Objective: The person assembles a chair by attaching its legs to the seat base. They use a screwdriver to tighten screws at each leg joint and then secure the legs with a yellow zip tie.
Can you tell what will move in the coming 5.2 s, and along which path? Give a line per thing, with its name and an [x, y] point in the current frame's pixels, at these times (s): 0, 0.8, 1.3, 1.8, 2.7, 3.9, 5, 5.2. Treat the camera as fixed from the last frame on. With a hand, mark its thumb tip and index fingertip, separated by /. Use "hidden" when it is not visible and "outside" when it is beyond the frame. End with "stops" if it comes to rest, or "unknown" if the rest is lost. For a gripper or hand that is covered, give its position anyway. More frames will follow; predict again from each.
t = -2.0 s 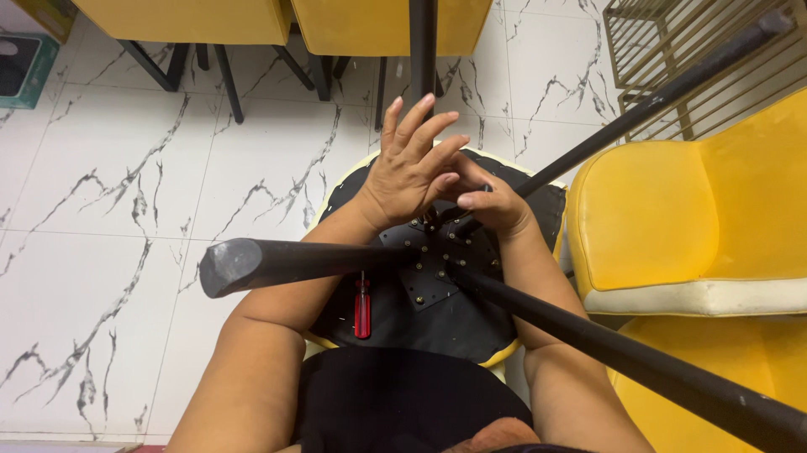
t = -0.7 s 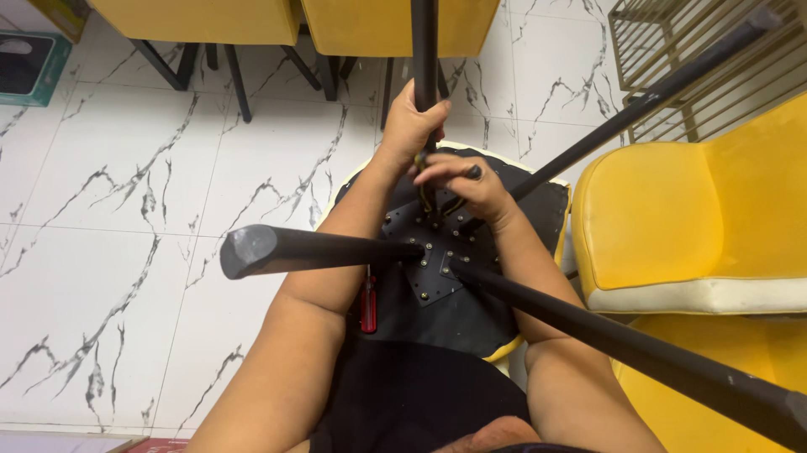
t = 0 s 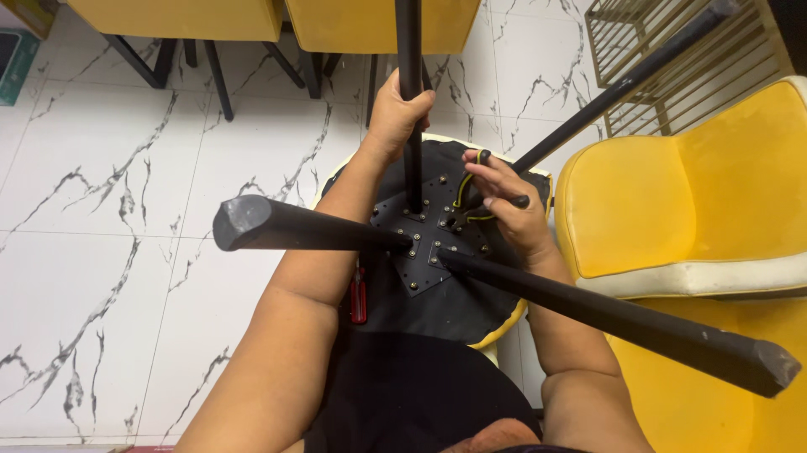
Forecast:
black and yellow pliers: [472, 199] [458, 190] [473, 199] [467, 190] [446, 188] [458, 193] [487, 160] [473, 167]
right hand: [489, 204]/[468, 167] [476, 188]/[448, 151] [489, 186]/[478, 172] [479, 192]/[454, 145] [445, 198]/[419, 169] [461, 184]/[445, 154] [495, 167]/[503, 114] [471, 167]/[475, 112]

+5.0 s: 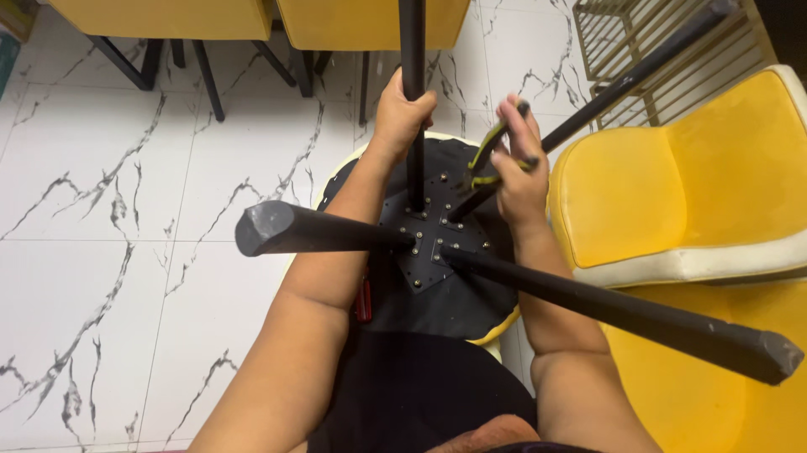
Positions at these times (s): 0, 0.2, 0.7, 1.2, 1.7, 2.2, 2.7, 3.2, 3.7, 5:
black and yellow pliers: [490, 156] [477, 163] [470, 170] [480, 183] [501, 209] [506, 213] [500, 215] [499, 212] [514, 211] [508, 225]
left hand: [434, 97]/[427, 85] [435, 94]/[428, 79] [437, 95]/[430, 82] [436, 96]/[427, 88] [433, 97]/[424, 90] [432, 95]/[421, 85] [431, 97]/[422, 90] [435, 103]/[417, 76] [374, 144]/[367, 124] [367, 212]/[364, 218]
right hand: [499, 162]/[505, 110] [475, 163]/[477, 109] [466, 163]/[464, 113] [490, 170]/[484, 133] [516, 208]/[506, 157] [513, 215]/[529, 167] [509, 211]/[537, 174] [519, 215]/[544, 165] [510, 198]/[521, 178] [529, 206]/[536, 184]

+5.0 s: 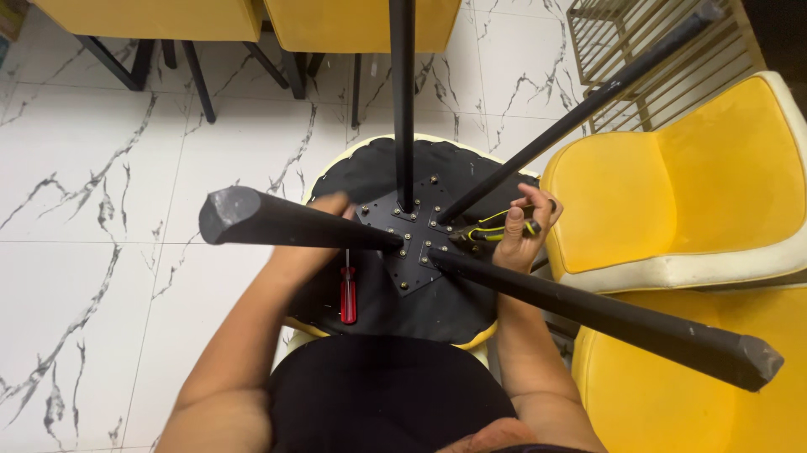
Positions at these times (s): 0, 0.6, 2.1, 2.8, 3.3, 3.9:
black and yellow pliers: [493, 228] [490, 204] [477, 204] hidden hidden hidden
left hand: [352, 211]/[349, 218] [484, 229]/[481, 211] [479, 221]/[465, 210] [485, 196]/[485, 191] [493, 181]/[495, 191] [491, 177]/[494, 181]
right hand: [514, 209]/[522, 188] [483, 211]/[482, 164] [519, 164]/[505, 179] [486, 175]/[489, 183] [507, 177]/[496, 192] [503, 173]/[493, 188]

